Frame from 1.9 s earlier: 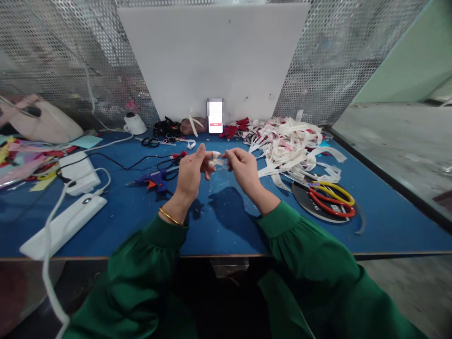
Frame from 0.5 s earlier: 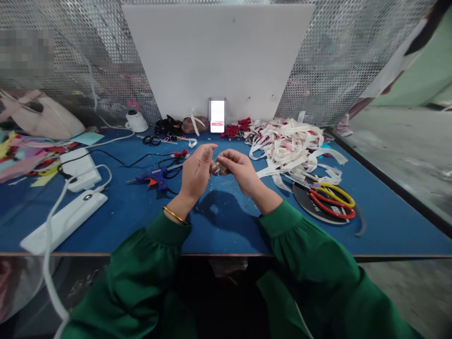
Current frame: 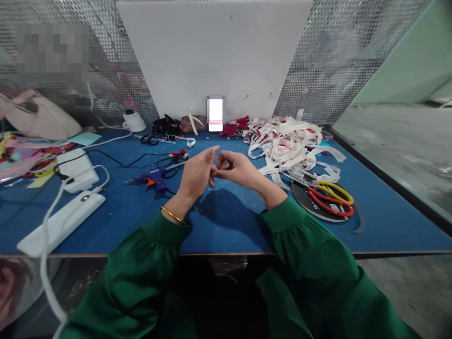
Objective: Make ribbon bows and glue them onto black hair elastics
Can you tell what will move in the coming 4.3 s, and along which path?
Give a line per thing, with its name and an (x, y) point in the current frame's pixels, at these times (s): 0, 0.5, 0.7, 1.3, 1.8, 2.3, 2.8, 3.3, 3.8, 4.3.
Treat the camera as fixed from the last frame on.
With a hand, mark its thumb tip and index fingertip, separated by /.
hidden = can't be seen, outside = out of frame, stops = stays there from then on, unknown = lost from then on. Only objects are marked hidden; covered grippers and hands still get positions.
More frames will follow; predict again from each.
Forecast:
small cream ribbon bow: (225, 166) (228, 163) (228, 162) (223, 163) (219, 152) (221, 154) (221, 154) (215, 146) stops
left hand: (213, 149)/(222, 150) (212, 145)/(224, 149) (210, 145)/(222, 148) (215, 150)/(220, 149) (196, 140)/(212, 141) (204, 143)/(217, 145) (203, 142)/(220, 148) (195, 140)/(214, 143) (204, 142)/(220, 147) (201, 145)/(217, 152)
right hand: (213, 174)/(220, 169) (225, 171)/(224, 165) (225, 171)/(223, 164) (221, 167)/(224, 168) (214, 163)/(222, 159) (223, 165)/(221, 155) (224, 166)/(221, 147) (224, 154)/(224, 155) stops

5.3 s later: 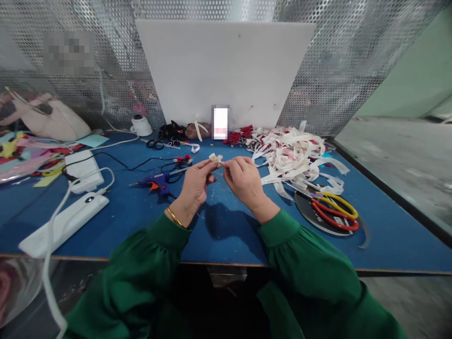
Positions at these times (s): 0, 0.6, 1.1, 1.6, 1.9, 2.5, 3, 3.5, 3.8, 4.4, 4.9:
small cream ribbon bow: (216, 160) (220, 164) (224, 164) (225, 166) (224, 168) (223, 169) (227, 166) stops
left hand: (221, 161)/(218, 161) (223, 165)/(224, 163) (217, 168)/(219, 153) (215, 167)/(220, 152) (218, 170)/(225, 161) (215, 164)/(219, 153) (215, 160)/(216, 157) (219, 163)/(220, 164) (219, 162)/(219, 162) (223, 163)/(222, 167) (228, 166)/(222, 168)
right hand: (225, 166)/(221, 170) (222, 166)/(222, 168) (222, 163)/(223, 168) (219, 169)/(221, 171) (225, 172)/(228, 178) (222, 170)/(221, 173) (221, 166)/(223, 167) (219, 167)/(223, 170) (221, 169)/(224, 174) (216, 171)/(223, 177) (220, 172)/(227, 177)

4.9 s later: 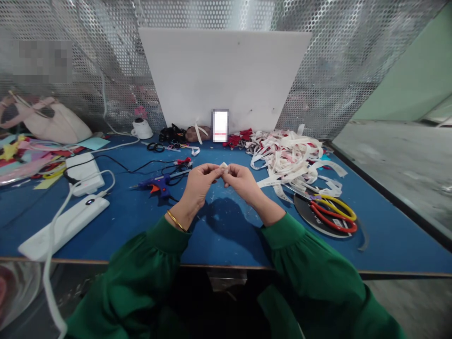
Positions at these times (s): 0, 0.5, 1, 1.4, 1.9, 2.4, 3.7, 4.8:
small cream ribbon bow: (224, 168) (216, 166) (214, 165) (216, 167) (228, 179) (227, 177) (221, 169) (225, 171)
left hand: (228, 169)/(222, 171) (218, 169)/(213, 169) (218, 165)/(212, 166) (220, 167)/(215, 169) (234, 179)/(227, 181) (233, 176)/(226, 178) (227, 170)/(223, 173) (227, 170)/(226, 175)
right hand: (221, 175)/(228, 179) (221, 181)/(226, 183) (225, 170)/(230, 173) (229, 175)/(228, 173) (253, 157)/(255, 151) (228, 166)/(227, 170) (230, 166)/(231, 168) (228, 168)/(229, 171)

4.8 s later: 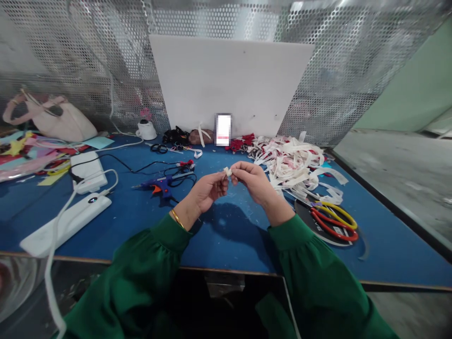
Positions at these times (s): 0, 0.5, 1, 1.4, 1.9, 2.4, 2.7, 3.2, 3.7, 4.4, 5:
left hand: (230, 172)/(228, 178) (230, 170)/(226, 173) (229, 172)/(227, 174) (226, 167)/(225, 174) (227, 167)/(222, 174) (229, 170)/(225, 173) (225, 168)/(224, 167) (229, 173)/(229, 172) (227, 174)/(225, 174) (229, 174)/(224, 173) (230, 168)/(229, 174)

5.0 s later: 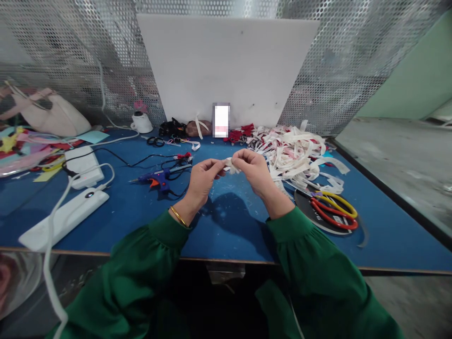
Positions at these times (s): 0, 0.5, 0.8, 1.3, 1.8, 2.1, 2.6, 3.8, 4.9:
left hand: (227, 160)/(227, 165) (227, 163)/(225, 165) (229, 164)/(227, 168) (225, 159)/(223, 163) (225, 158)/(222, 164) (224, 161)/(221, 164) (221, 159)/(217, 159) (228, 163)/(221, 170) (226, 161)/(221, 164)
right hand: (233, 160)/(235, 164) (224, 160)/(228, 165) (228, 159)/(231, 165) (224, 158)/(229, 166) stops

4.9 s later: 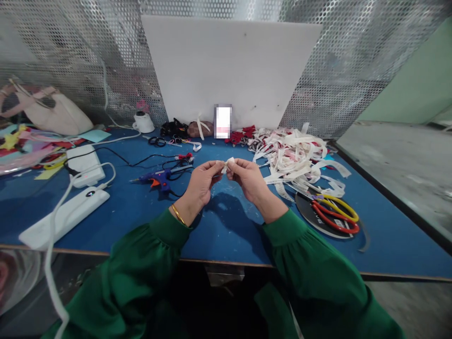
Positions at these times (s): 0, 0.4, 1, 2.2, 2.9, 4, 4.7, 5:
right hand: (226, 162)/(229, 169) (225, 164)/(228, 169) (220, 170)/(222, 175) (222, 171)/(221, 176) (223, 172)/(224, 175) (221, 167)/(219, 173) (221, 168)/(223, 172) (224, 170)/(226, 173)

